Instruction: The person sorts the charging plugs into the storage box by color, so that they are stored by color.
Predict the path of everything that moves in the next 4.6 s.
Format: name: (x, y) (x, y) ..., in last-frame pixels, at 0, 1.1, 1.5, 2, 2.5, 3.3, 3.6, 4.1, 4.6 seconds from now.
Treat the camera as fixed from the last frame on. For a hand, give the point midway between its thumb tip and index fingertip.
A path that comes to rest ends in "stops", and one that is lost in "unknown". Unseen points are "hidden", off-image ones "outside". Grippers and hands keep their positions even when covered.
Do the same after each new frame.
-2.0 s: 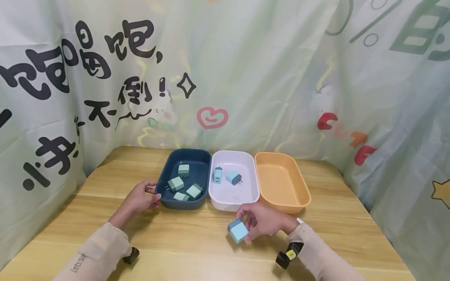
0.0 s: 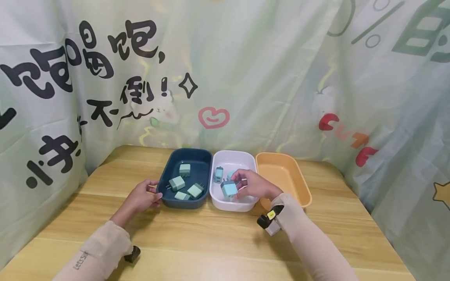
light blue charging plug: (229, 189) (228, 181) (227, 180) (224, 187) stops
right hand: (236, 191) (234, 183) (234, 182) (234, 179) (244, 173) (284, 201) (301, 211) (313, 228) (307, 236)

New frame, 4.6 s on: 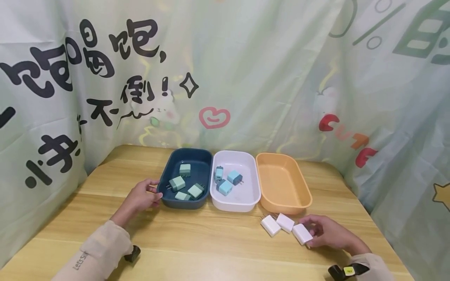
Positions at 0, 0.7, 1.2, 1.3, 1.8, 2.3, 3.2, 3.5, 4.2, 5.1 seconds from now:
white charging plug: (302, 233) (305, 230) (304, 224) (304, 223) (303, 213) (299, 201) (288, 181) (285, 178) (277, 175) (266, 182)
right hand: (307, 236) (313, 234) (312, 227) (312, 226) (310, 216) (306, 203) (294, 183) (291, 180) (282, 176) (280, 173)

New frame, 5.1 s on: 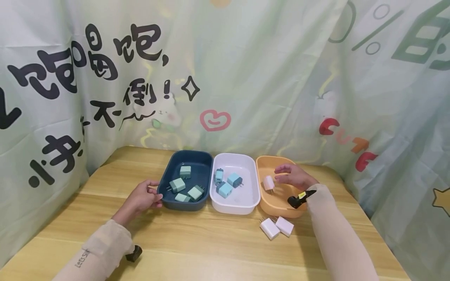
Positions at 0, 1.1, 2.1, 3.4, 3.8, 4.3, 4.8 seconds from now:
white charging plug: (285, 226) (285, 226) (282, 229) (284, 232) (285, 222) (283, 208) (281, 195)
right hand: (280, 176) (303, 193) (294, 228) (293, 235) (295, 225) (291, 210) (289, 197)

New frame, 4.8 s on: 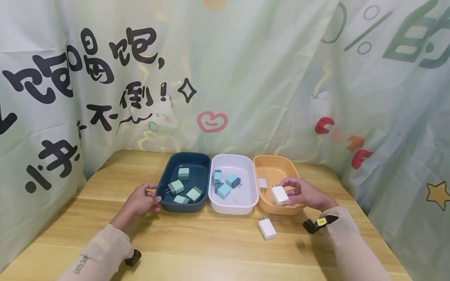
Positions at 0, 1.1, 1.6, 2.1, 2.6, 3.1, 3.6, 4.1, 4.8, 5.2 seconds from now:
white charging plug: (279, 194) (275, 175) (275, 176) (271, 183) stops
right hand: (287, 196) (283, 177) (283, 177) (284, 174) (289, 173) (292, 187) (288, 216) (275, 229) (273, 231) (274, 228)

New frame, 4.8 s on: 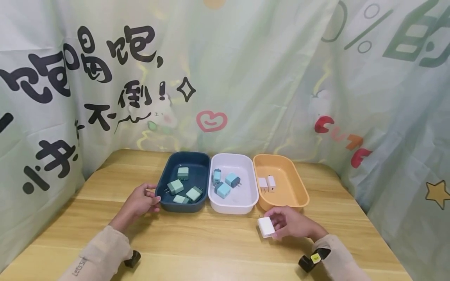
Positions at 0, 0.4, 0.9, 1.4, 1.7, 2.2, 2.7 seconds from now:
white charging plug: (266, 226) (268, 225) (272, 211) (274, 196) (275, 191) (279, 183) hidden
right hand: (273, 231) (275, 227) (278, 214) (281, 198) (283, 192) (286, 185) unknown

